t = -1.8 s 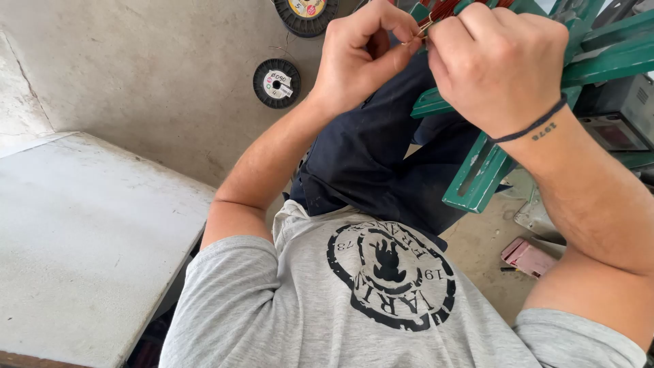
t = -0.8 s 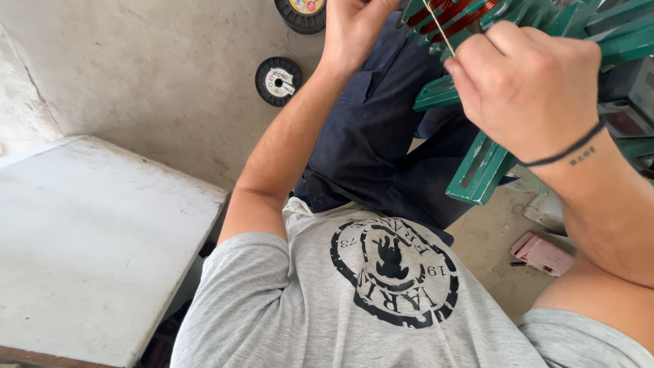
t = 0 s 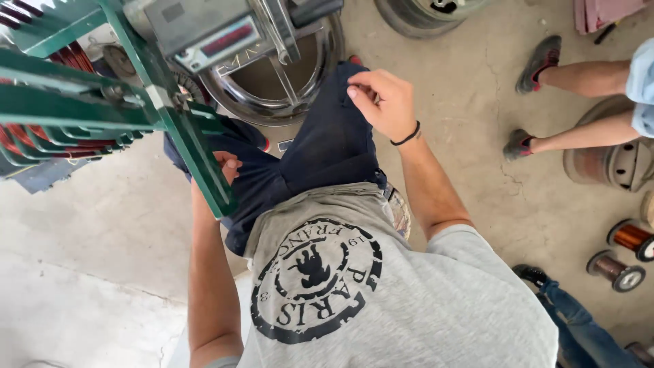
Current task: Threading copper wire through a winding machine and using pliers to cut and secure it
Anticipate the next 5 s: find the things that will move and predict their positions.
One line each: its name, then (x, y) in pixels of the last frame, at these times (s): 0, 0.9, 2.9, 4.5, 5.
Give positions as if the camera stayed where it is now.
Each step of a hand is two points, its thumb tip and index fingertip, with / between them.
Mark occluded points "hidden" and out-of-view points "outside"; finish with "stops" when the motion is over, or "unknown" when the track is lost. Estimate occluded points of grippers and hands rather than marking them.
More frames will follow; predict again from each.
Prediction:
round paint-stained wooden stool: hidden (339, 236) hidden (328, 191) (350, 239)
left hand: (223, 162)/(229, 160) (324, 195)/(308, 205) unknown
right hand: (351, 91)/(352, 80) (389, 62)/(382, 61) (260, 64)/(261, 61) (276, 74)/(280, 69) (318, 55)/(323, 50)

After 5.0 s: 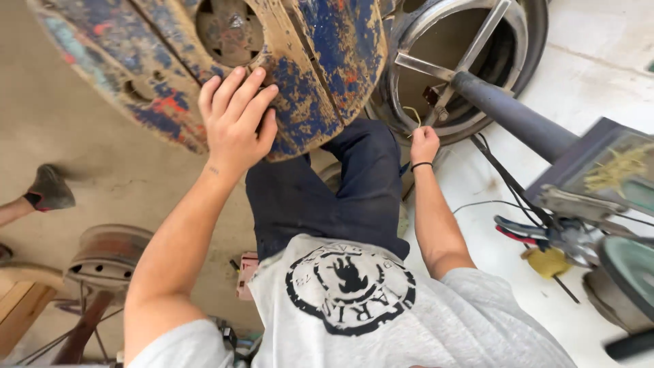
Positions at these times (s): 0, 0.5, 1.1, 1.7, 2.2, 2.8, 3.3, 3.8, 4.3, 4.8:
yellow twine length: (414, 114) (468, 192) (459, 183) (463, 179) (549, 158) (503, 166) (516, 122) (561, 148) (620, 182) outside
round paint-stained wooden stool: (225, 46) outside outside outside hidden hidden hidden hidden hidden hidden
left hand: (270, 105)/(275, 87) (274, 103)/(279, 80) outside outside outside outside outside outside (636, 190)/(641, 195) outside
right hand: (417, 130)/(416, 137) (459, 213)/(454, 214) (438, 202)/(436, 202) (447, 197)/(433, 215) (534, 174)/(510, 183) (479, 184)/(457, 189) (495, 135)/(475, 147) (630, 114)/(584, 143) (604, 189)/(569, 206) (637, 209)/(596, 190)

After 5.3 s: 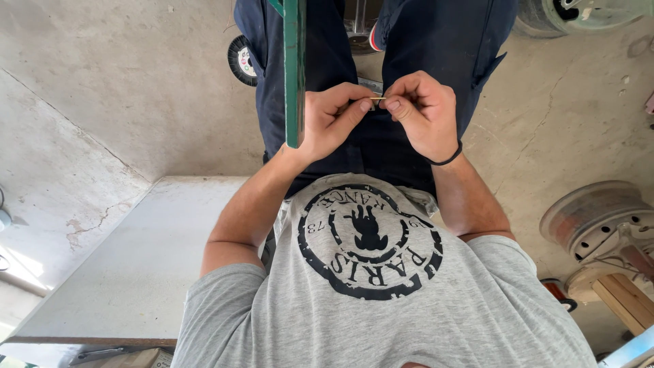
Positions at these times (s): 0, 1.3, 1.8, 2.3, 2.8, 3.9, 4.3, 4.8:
yellow twine length: (378, 98) (380, 100) (375, 98) (378, 96) (376, 101) (406, 97) (402, 145) (413, 124)
left hand: (371, 96)/(382, 94) (377, 102)/(381, 96) (374, 99)/(372, 96) (369, 97)/(370, 100) (372, 99)/(373, 94) (393, 153)/(387, 148) (390, 187)/(382, 191) (416, 128)/(420, 109)
right hand: (388, 94)/(390, 98) (393, 94)/(387, 101) (381, 97)/(386, 103) (390, 97)/(388, 93) (384, 98)/(383, 101) (429, 52)/(427, 59) (534, 20)/(520, 41) (433, 116)/(430, 120)

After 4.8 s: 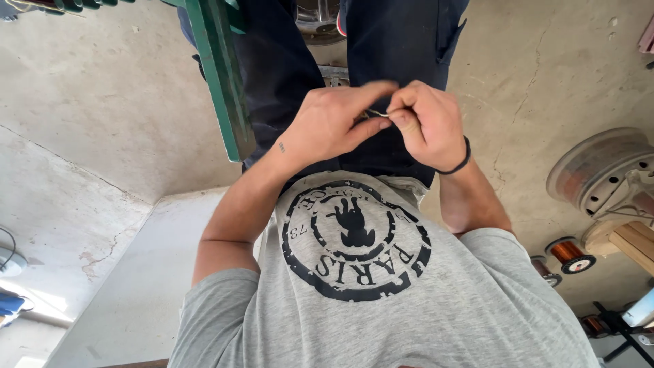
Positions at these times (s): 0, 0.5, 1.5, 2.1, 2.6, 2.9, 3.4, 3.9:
yellow twine length: (379, 113) (323, 103) (417, 106) (385, 115) (341, 108) (324, 102) (332, 104) hidden
short yellow twine strand: hidden hidden hidden hidden hidden hidden (374, 123) (347, 135)
left hand: (383, 118)/(383, 98) (315, 99)/(331, 88) (401, 99)/(393, 99) (340, 99)/(376, 90) (280, 86)/(323, 88) (290, 90)/(325, 94) (286, 103)/(301, 100) (145, 87)/(158, 90)
right hand: (398, 103)/(398, 106) (473, 116)/(463, 98) (435, 110)/(436, 113) (391, 132)/(401, 84) (362, 110)/(369, 111) (360, 121)/(363, 73) (368, 100)/(371, 101) (325, 105)/(329, 109)

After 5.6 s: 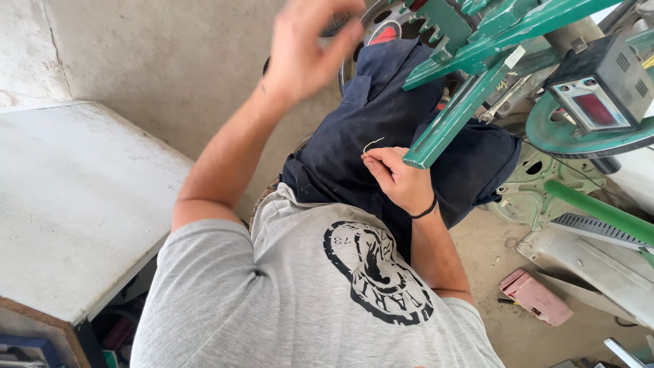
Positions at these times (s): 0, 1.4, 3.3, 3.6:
yellow twine length: hidden outside outside (418, 3)
short yellow twine strand: (371, 144) hidden (426, 197) (426, 197)
green winding frame with copper coils: (496, 56) (496, 56) (514, 41) (517, 42)
left hand: (359, 29)/(363, 10) outside/(376, 2) (406, 7)/(398, 18) (409, 16)/(404, 26)
right hand: (367, 157)/(367, 156) (412, 165)/(410, 168) (420, 84)/(432, 48) (417, 80)/(431, 53)

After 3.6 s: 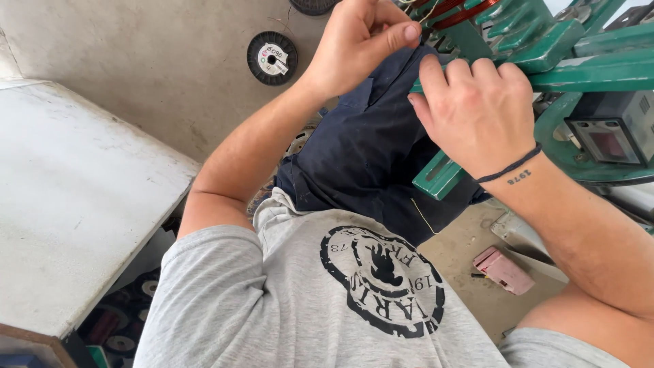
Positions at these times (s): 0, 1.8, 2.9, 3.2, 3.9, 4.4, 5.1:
yellow twine length: (426, 14) (455, 20) (446, 21) (438, 29) (437, 22) (433, 12) (445, 14)
green winding frame with copper coils: (531, 72) (571, 71) stops
left hand: (417, 30)/(409, 36) (410, 4)/(390, 35) (429, 44)/(441, 41) (424, 46)/(435, 47) (423, 37)/(434, 37) (421, 45)/(429, 37) (410, 1)/(391, 15)
right hand: (417, 92)/(436, 67) (501, 49)/(476, 79) (413, 67)/(441, 54) (483, 5)/(479, 47) (458, 17)/(467, 43) (459, 0)/(472, 47) (508, 58)/(483, 88)

